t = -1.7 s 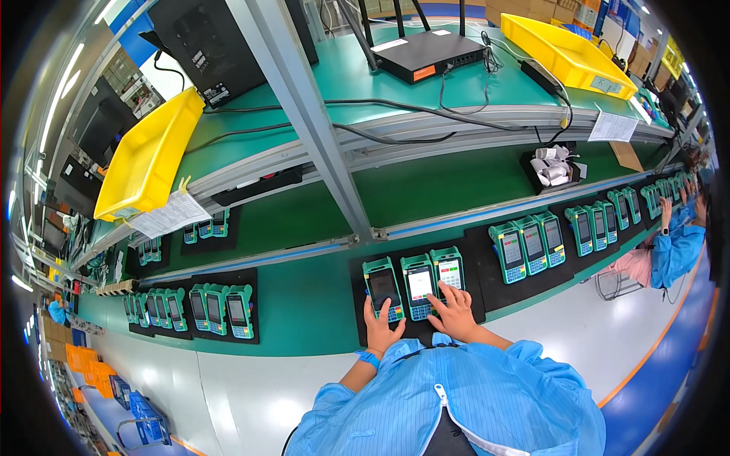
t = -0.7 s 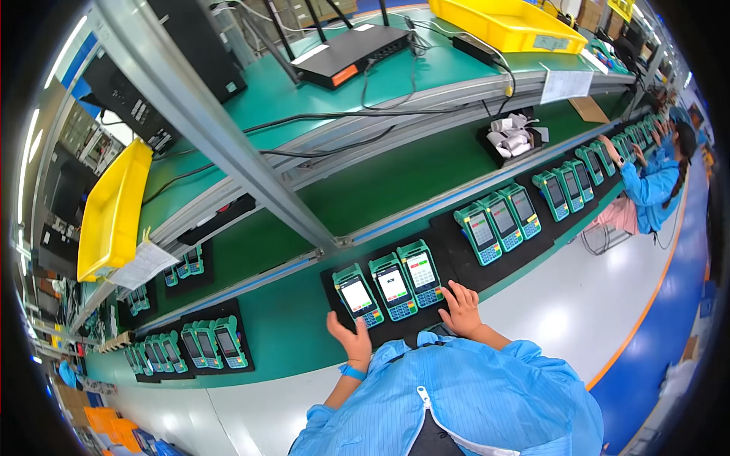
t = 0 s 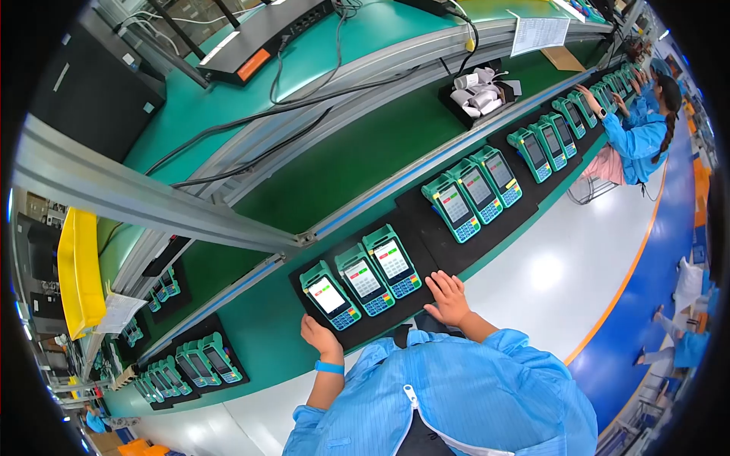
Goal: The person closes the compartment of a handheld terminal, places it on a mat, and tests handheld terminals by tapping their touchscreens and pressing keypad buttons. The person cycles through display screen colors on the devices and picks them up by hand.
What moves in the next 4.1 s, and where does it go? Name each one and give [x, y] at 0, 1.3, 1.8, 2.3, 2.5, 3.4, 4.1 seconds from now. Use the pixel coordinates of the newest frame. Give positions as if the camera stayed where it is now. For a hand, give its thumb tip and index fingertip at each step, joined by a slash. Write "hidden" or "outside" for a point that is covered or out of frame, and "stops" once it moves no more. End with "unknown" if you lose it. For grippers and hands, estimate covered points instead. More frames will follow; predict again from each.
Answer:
left hand: [306, 317]/[306, 314] [321, 347]/[322, 345] [411, 335]/[411, 336] [471, 287]/[457, 277] [478, 259]/[465, 250] [529, 92]/[515, 91] [524, 70]/[513, 70]
right hand: [426, 307]/[428, 279] [435, 298]/[425, 277] [453, 298]/[443, 280] [545, 303]/[547, 289] [559, 253]/[559, 241] outside outside

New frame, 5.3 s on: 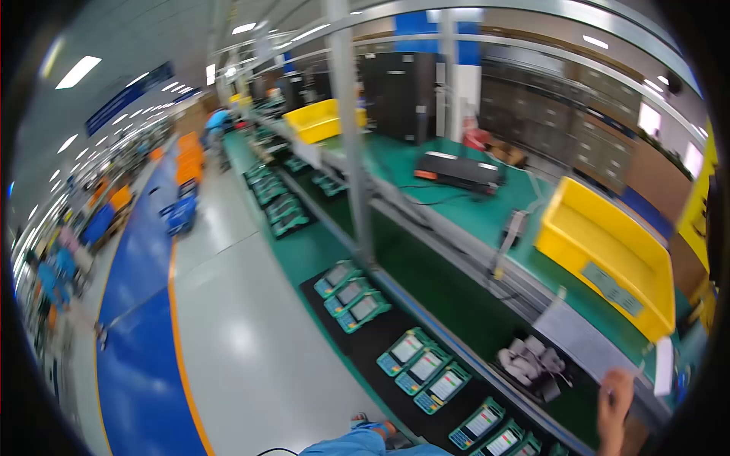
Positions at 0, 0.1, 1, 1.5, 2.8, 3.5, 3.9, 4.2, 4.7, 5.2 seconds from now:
black mat: [287, 215] [287, 215] [287, 215] [287, 215] [287, 215] [287, 215] [287, 215] [287, 215] [289, 215] [297, 229]
left hand: [403, 430]/[402, 430] [403, 425]/[402, 426] [262, 345]/[265, 346] [238, 295]/[242, 298] [256, 239]/[257, 243] [259, 243]/[260, 247] [261, 240]/[262, 245] [262, 242]/[264, 246] [258, 212]/[260, 210] [272, 205]/[274, 205]
right hand: [602, 392]/[605, 384] [549, 407]/[547, 398] [279, 336]/[281, 336] [261, 272]/[267, 269] [258, 247]/[264, 241] [257, 244]/[264, 240] [256, 244]/[265, 239] [255, 248]/[266, 243] [294, 233]/[292, 233] [300, 241]/[301, 244]

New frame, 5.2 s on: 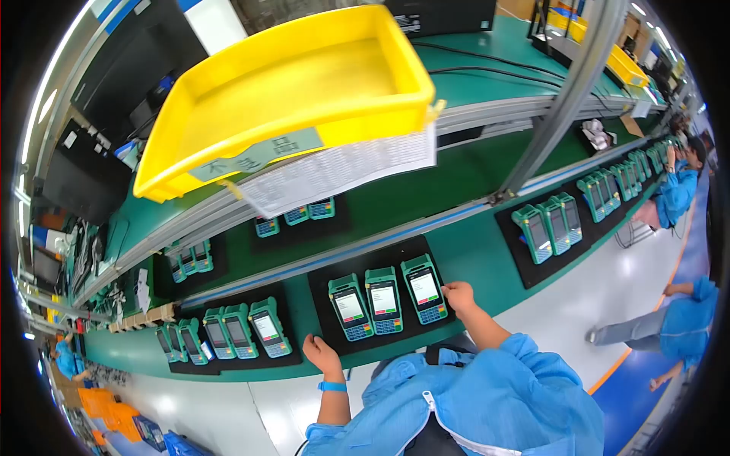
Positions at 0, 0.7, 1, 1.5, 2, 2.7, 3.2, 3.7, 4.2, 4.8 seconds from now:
black mat: [382, 296] [454, 272] stops
green handheld terminal: [350, 308] [431, 284] stops
green handheld terminal: [383, 301] [459, 275] stops
green handheld terminal: [424, 290] [498, 261] stops
left hand: [315, 338]/[310, 333] [412, 298]/[401, 291] [420, 277]/[414, 268] [422, 285]/[412, 272] [430, 296]/[416, 273] [432, 298]/[410, 272] [433, 291]/[411, 272] [421, 291]/[411, 273] [409, 290]/[410, 275] [409, 290]/[410, 275]
right hand: [440, 288]/[441, 289] [512, 254]/[508, 246] [508, 267]/[504, 246] [505, 266]/[509, 248] [469, 299]/[480, 269] [467, 282]/[471, 258] stops

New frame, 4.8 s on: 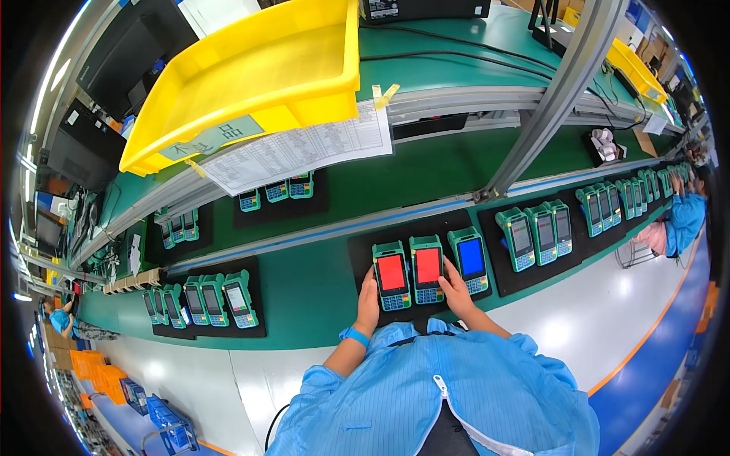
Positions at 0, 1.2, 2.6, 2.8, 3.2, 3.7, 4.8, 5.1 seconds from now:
left hand: [370, 279]/[377, 266] [406, 311]/[374, 277] [407, 311]/[377, 276] [410, 311]/[374, 278] [411, 308]/[372, 278] [414, 306]/[377, 274] [392, 284]/[374, 255] [392, 288]/[374, 254]
right hand: [439, 279]/[443, 257] [433, 304]/[447, 267] [468, 289]/[492, 256] [460, 297]/[492, 260] [460, 293]/[491, 257] [461, 291]/[489, 254] [437, 281]/[440, 252] [436, 279]/[440, 253]

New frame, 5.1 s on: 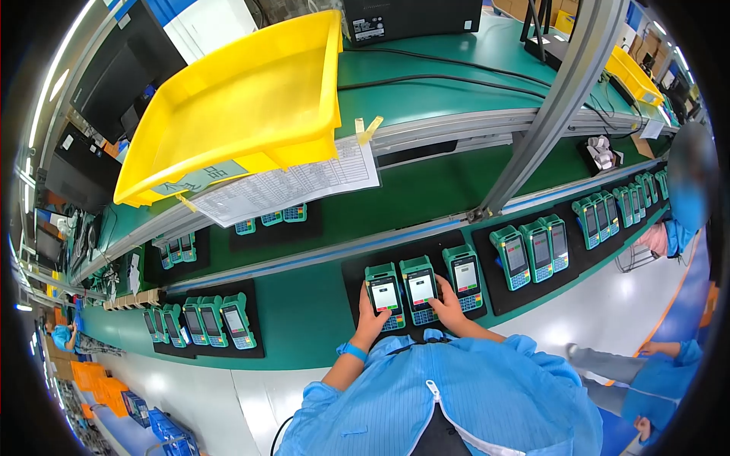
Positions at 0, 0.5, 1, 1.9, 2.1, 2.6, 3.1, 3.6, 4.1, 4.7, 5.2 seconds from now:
green handheld terminal: [384, 298] [387, 294] [395, 301] [378, 322] [364, 334] [336, 350] [328, 352] [324, 352] [319, 353] [316, 348] [313, 346]
left hand: [386, 312]/[367, 279] [387, 312]/[368, 279] [389, 312]/[369, 281] [389, 314]/[364, 283] [383, 315]/[355, 285] stops
right hand: [430, 302]/[433, 276] [432, 300]/[433, 275] [432, 302]/[433, 276] [430, 299]/[433, 275] [420, 306]/[435, 278] [411, 327]/[438, 294] [415, 326]/[443, 293] stops

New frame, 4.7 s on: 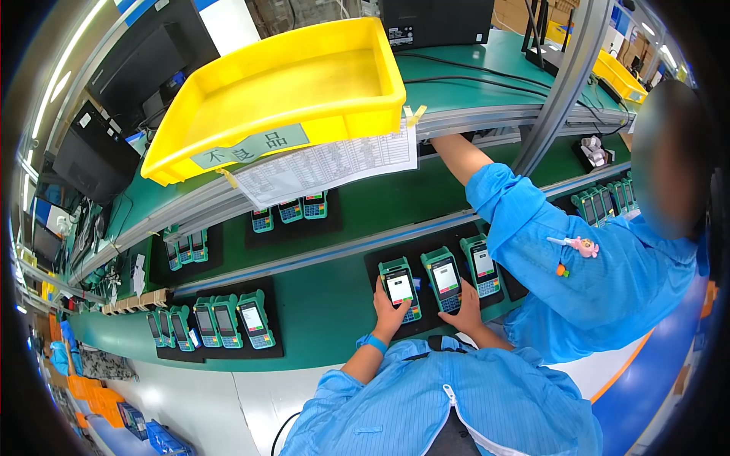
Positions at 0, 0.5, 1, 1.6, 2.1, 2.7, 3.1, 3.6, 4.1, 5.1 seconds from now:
green handheld terminal: [399, 291] [398, 287] [399, 290] [403, 291] [401, 295] [376, 310] [376, 310] [363, 310] [365, 303] [372, 300]
green handheld terminal: [444, 279] [444, 279] [443, 280] [444, 279] [444, 279] [443, 280] [417, 288] stops
green handheld terminal: [481, 266] [481, 266] [481, 266] [481, 266] [481, 266] [481, 266] [481, 266] [481, 266] [481, 266] [459, 275]
left hand: [408, 301]/[379, 277] [408, 299]/[379, 276] [409, 300]/[379, 276] [407, 299]/[378, 275] [402, 297]/[381, 275] [383, 302]/[379, 300] [355, 307]/[349, 302] [370, 305]/[351, 289] [394, 325]/[352, 295] [362, 309]/[341, 301]
right hand: [442, 314]/[463, 279] [442, 317]/[461, 280] [439, 317]/[459, 280] [440, 317]/[461, 280] [442, 317]/[462, 280] [438, 315]/[462, 280] [413, 325]/[439, 290] [413, 326]/[438, 291] [412, 327]/[437, 291] [453, 306]/[469, 288]

